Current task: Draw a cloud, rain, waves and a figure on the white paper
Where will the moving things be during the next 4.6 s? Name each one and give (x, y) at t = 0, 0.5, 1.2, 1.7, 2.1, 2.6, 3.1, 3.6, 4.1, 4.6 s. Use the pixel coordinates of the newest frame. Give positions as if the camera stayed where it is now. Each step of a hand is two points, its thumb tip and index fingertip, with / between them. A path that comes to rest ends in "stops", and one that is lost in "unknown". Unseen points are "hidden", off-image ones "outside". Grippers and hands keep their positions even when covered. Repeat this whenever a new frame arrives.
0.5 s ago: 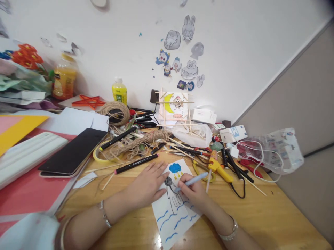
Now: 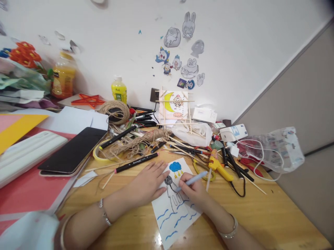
white paper with drawing: (175, 202) (175, 202) (179, 211) stops
left hand: (166, 189)/(169, 173) (166, 189)/(169, 171) (167, 198)/(173, 175) stops
right hand: (177, 180)/(183, 189) (178, 181)/(185, 190) (177, 179)/(179, 189) (176, 180)/(177, 189) (176, 180)/(176, 189) (177, 180)/(177, 189) (177, 179)/(177, 188) (177, 178)/(178, 188) (178, 179)/(179, 190) (178, 179)/(181, 191)

